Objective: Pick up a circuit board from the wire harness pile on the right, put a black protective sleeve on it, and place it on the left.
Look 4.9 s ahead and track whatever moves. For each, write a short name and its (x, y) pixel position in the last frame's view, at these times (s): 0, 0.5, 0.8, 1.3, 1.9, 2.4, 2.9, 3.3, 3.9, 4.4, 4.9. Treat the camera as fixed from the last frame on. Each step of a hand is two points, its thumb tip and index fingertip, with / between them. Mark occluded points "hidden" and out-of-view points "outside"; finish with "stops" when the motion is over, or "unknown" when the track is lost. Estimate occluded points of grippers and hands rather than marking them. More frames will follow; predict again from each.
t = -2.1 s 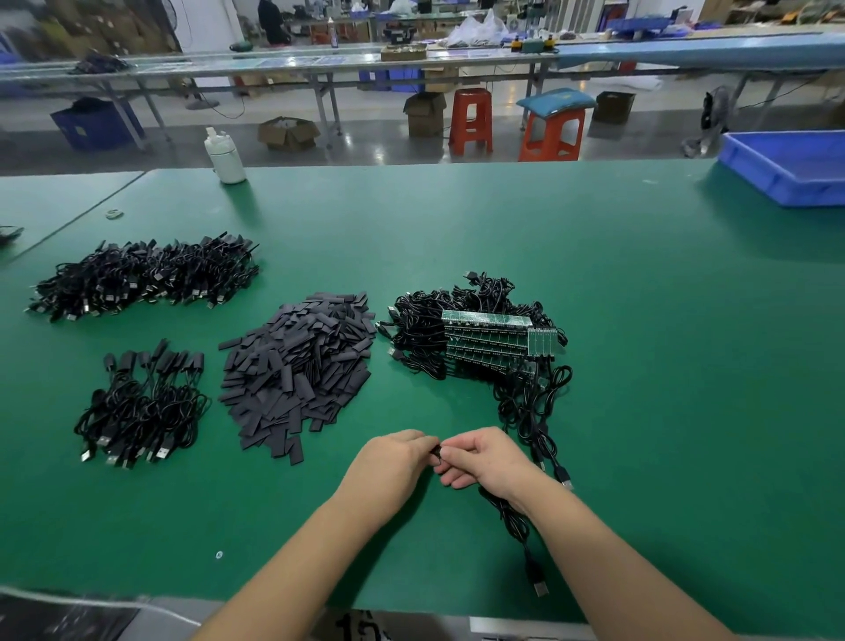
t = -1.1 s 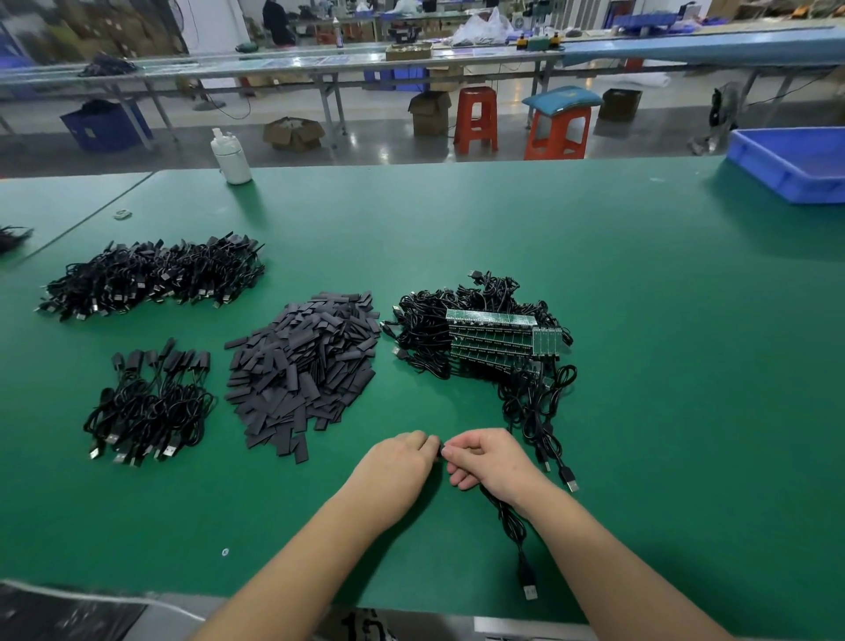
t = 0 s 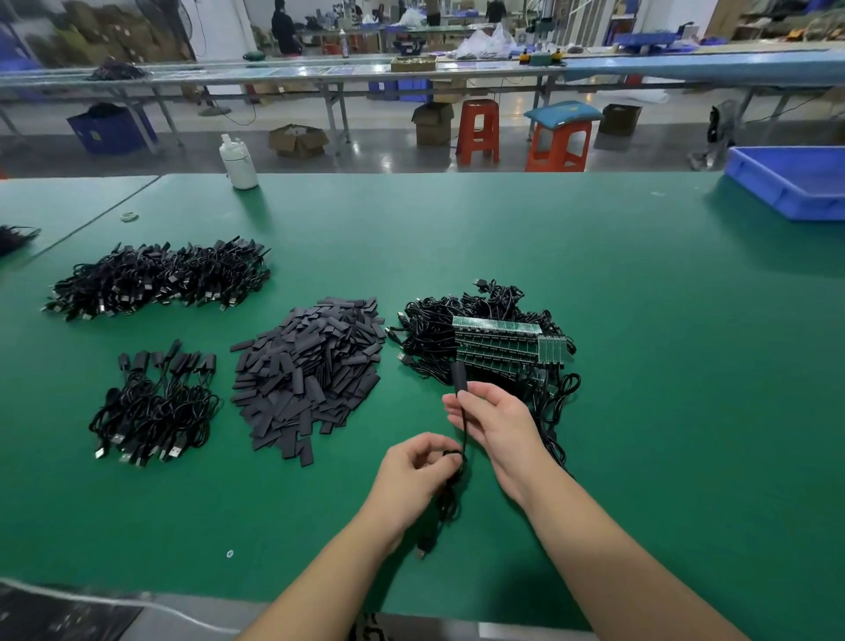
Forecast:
black USB cable with circuit board: (453, 473) (294, 441) (196, 413) (175, 399) hidden hidden hidden hidden hidden hidden hidden
black USB cable with circuit board: hidden hidden hidden hidden (483, 413) (492, 406) (443, 378) (460, 423) (481, 447) (474, 465) (478, 475)
green circuit board strip with black cables: (548, 394) (548, 394) (541, 394) (541, 402) (516, 404) (513, 402) (535, 390) (549, 388) stops
black protective sleeve: (459, 375) (282, 367) (199, 364) (176, 360) stops
black protective sleeve: hidden hidden hidden hidden hidden hidden hidden hidden (303, 455) (298, 452) (356, 422)
left hand: (459, 459)/(461, 455) (316, 397)/(317, 389) (212, 405)/(203, 374) (164, 436)/(190, 404) (454, 367)/(454, 346) (499, 363)/(486, 374) (440, 335)/(429, 349) (461, 381)/(453, 391) (437, 395)/(441, 405) (301, 432)/(273, 442) (356, 424)/(355, 428)
right hand: (457, 395)/(458, 387) (530, 340)/(536, 320) (543, 341)/(573, 324) (549, 355)/(555, 343) (512, 353)/(509, 351) (500, 351)/(501, 354) (539, 334)/(538, 340) (535, 351)/(537, 320) (449, 410)/(437, 418) (444, 435)/(432, 441) (444, 444)/(432, 445)

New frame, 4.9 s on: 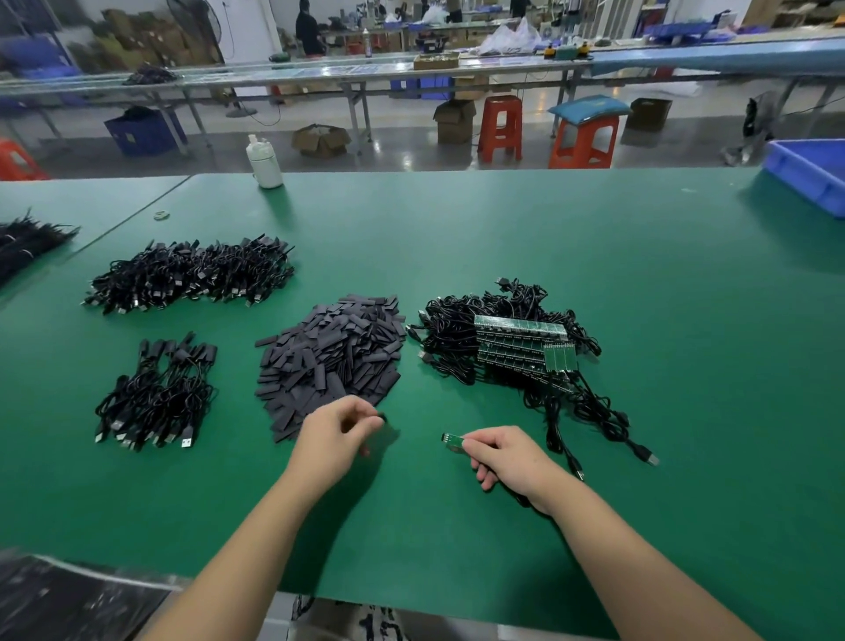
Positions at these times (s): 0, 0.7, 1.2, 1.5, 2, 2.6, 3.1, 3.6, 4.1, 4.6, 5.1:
black USB cable with circuit board: (499, 476) (499, 473) (497, 438) (497, 442) (494, 452) (493, 458) (493, 460) (480, 461) stops
black protective sleeve: (378, 419) (430, 445) (429, 445) (429, 446) (433, 447) stops
left hand: (377, 421)/(376, 425) (421, 445)/(432, 440) (422, 443)/(432, 448) (425, 443)/(432, 451) (430, 450)/(439, 441) (432, 458)/(440, 444) (432, 457)/(437, 443) (431, 460)/(438, 441) (435, 458)/(439, 444) (437, 465)/(441, 447) (436, 466)/(436, 447)
right hand: (464, 443)/(453, 444) (460, 451)/(447, 444) (471, 423)/(462, 424) (466, 423)/(456, 428) (464, 447)/(460, 441) (458, 452)/(455, 448) (455, 455)/(452, 451) (440, 452)/(436, 443) (447, 443)/(452, 460) stops

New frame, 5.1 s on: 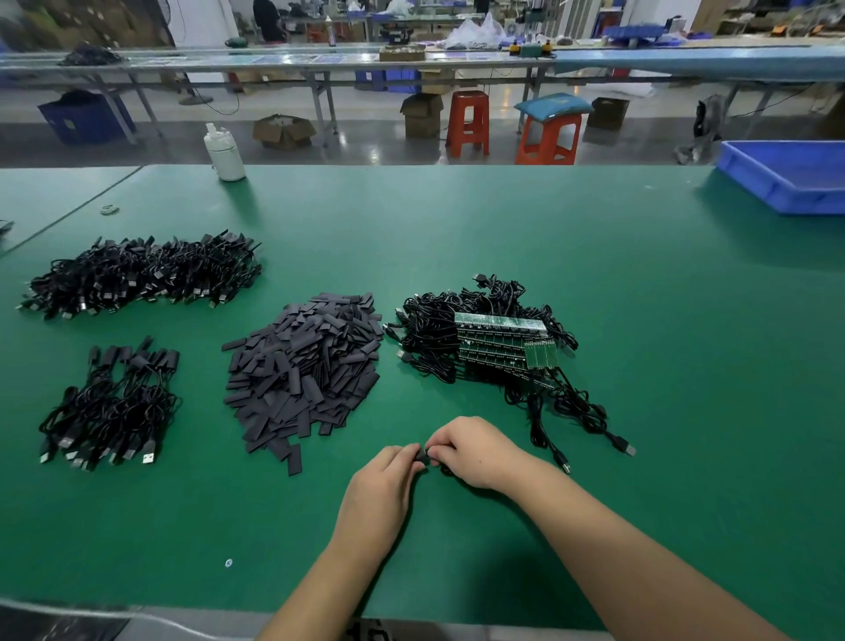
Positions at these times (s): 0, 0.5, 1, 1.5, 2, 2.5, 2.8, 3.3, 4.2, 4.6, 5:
black USB cable with circuit board: (462, 465) (457, 468) (453, 472) (456, 472) (460, 475) (460, 471) (466, 470) (470, 476) (469, 470) (448, 464) (309, 470)
black protective sleeve: (421, 455) (417, 456) (416, 454) (421, 455) (419, 454) (417, 455) (429, 457) (427, 462) (421, 447) (423, 397) (322, 406)
left hand: (420, 469)/(419, 449) (415, 474)/(415, 453) (410, 480)/(417, 452) (418, 478)/(417, 447) (413, 483)/(416, 450) (409, 477)/(414, 457) (434, 468)/(428, 444) (429, 470)/(427, 451) (406, 456)/(403, 435) (442, 462)/(445, 436) (336, 416)/(332, 404)
right hand: (433, 447)/(432, 466) (425, 443)/(430, 470) (422, 445)/(422, 470) (424, 448)/(427, 465) (421, 451)/(426, 460) (415, 455)/(419, 456) (432, 451)/(436, 468) (432, 455)/(429, 472) (439, 449)/(433, 450) (423, 423)/(427, 413) (450, 390)/(452, 376)

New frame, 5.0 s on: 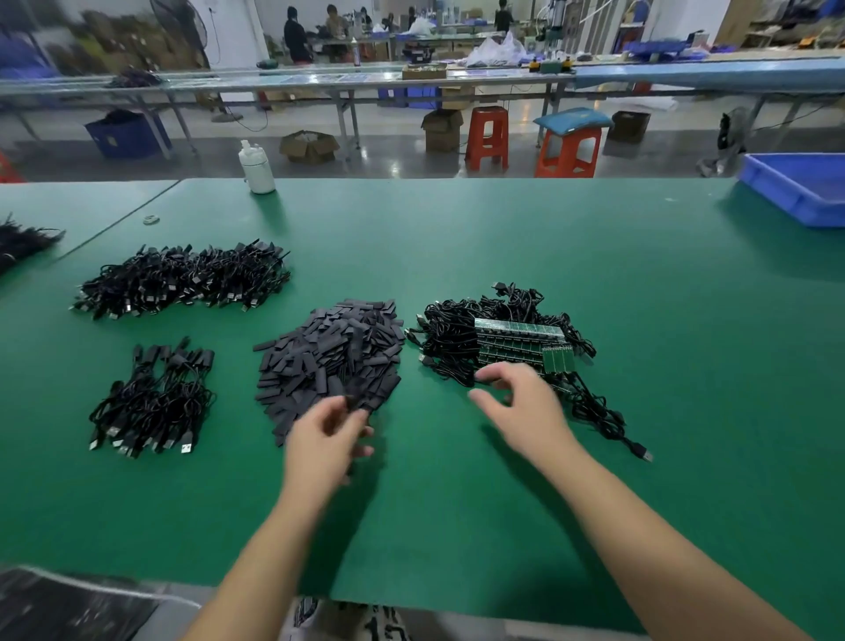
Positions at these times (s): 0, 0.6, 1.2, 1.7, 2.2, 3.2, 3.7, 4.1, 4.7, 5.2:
black USB cable with circuit board: (341, 456) (213, 415) stops
black USB cable with circuit board: hidden hidden (518, 415) (510, 424) (504, 422) (523, 479) (530, 488) (536, 491) (535, 491) (531, 479)
green circuit board strip with black cables: (569, 394) (558, 396) (539, 405) (538, 411) (549, 399) (556, 382) stops
black protective sleeve: (351, 400) (229, 371) stops
black protective sleeve: hidden hidden (321, 455) (321, 455) (321, 455) (340, 453) (349, 451) (444, 436) (453, 444) (448, 439)
left hand: (361, 413)/(358, 401) (233, 416)/(238, 408) (487, 377)/(487, 366) (512, 368)/(506, 374) (491, 362)/(487, 373) (402, 399)/(395, 410) (338, 457)/(333, 455) (437, 442)/(444, 426) (448, 448)/(457, 443) (447, 447)/(455, 435)
right hand: (470, 391)/(473, 377) (553, 367)/(568, 353) (529, 369)/(538, 381) (516, 375)/(530, 389) (543, 358)/(541, 361) (476, 406)/(459, 420) (490, 443)/(486, 434) (490, 448)/(481, 440) (491, 445)/(482, 434) (476, 445)/(472, 441)

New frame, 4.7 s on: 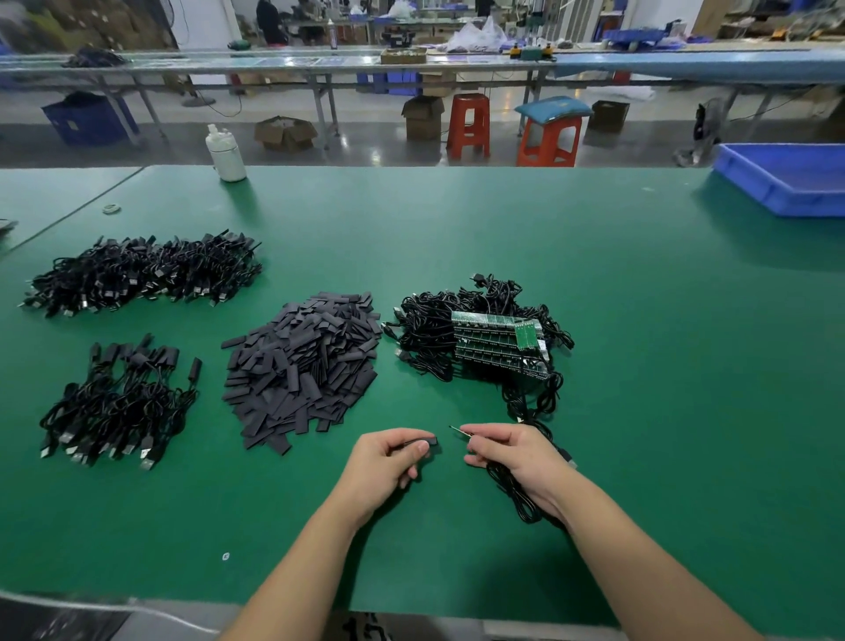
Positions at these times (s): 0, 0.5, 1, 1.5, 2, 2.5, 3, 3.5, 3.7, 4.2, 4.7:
black USB cable with circuit board: (512, 486) (504, 474) (500, 467) (499, 467) (498, 471) (494, 483) stops
left hand: (425, 445)/(434, 440) (423, 444)/(432, 432) (424, 444)/(431, 430) (428, 452)/(436, 435) (436, 462)/(448, 441) (437, 453)/(445, 443) (439, 456)/(446, 444) (443, 463)/(449, 449) (442, 463)/(448, 447) (442, 460)/(440, 439) (442, 459)/(440, 437)
right hand: (468, 441)/(459, 430) (453, 442)/(449, 438) (457, 441)/(453, 437) (458, 447)/(454, 443) (453, 454)/(450, 448) (450, 440)/(449, 457) (450, 445)/(451, 466) (449, 448)/(450, 468) (446, 449)/(444, 468) (457, 444)/(454, 462) (454, 447)/(454, 464)

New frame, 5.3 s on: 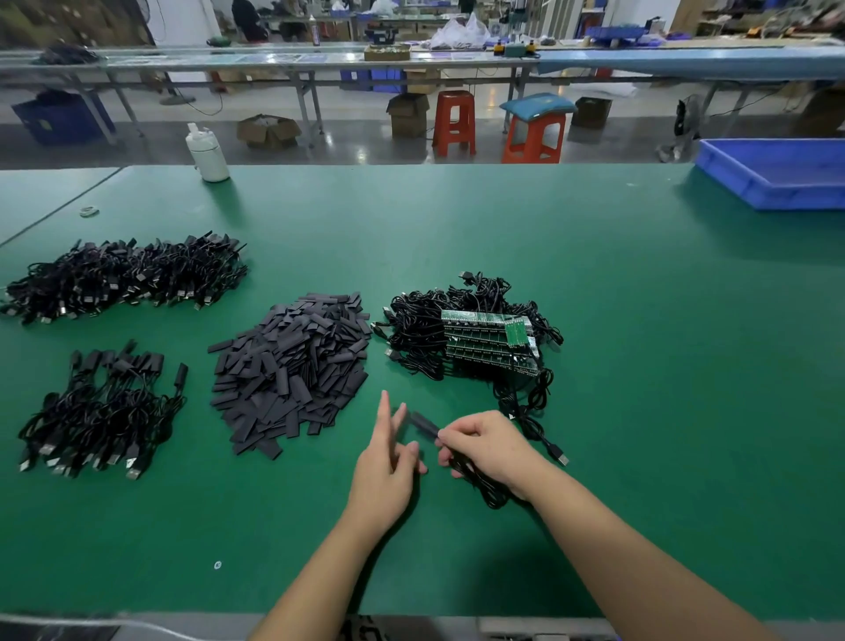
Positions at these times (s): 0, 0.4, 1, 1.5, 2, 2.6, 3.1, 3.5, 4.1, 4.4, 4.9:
black USB cable with circuit board: (478, 476) (433, 452) (166, 412) (170, 406) (188, 409) stops
black USB cable with circuit board: hidden hidden hidden hidden (480, 396) (483, 386) (415, 367) (488, 409) (465, 440) (480, 473) (480, 476)
green circuit board strip with black cables: (524, 373) (524, 373) (524, 373) (514, 383) (500, 391) (496, 379) (556, 387) (516, 432) (513, 445) (511, 452) (511, 452)
black protective sleeve: (424, 424) (412, 375) (175, 376) (174, 359) (205, 364) stops
left hand: (414, 444)/(394, 391) (431, 440)/(431, 433) (167, 419)/(154, 406) (232, 413)/(235, 393) (484, 356)/(477, 372) (477, 333)/(473, 350) (428, 328)/(419, 349) (456, 348)/(456, 349) (409, 371)/(412, 384) (289, 403)/(281, 399) (280, 406)/(280, 404)
right hand: (438, 435)/(435, 449) (421, 395)/(414, 402) (498, 344)/(501, 326) (509, 340)/(515, 330) (488, 347)/(486, 340) (489, 331)/(485, 326) (539, 308)/(534, 309) (476, 390)/(467, 376) (432, 389)/(419, 409) (443, 430)/(435, 453) (442, 434)/(431, 452)

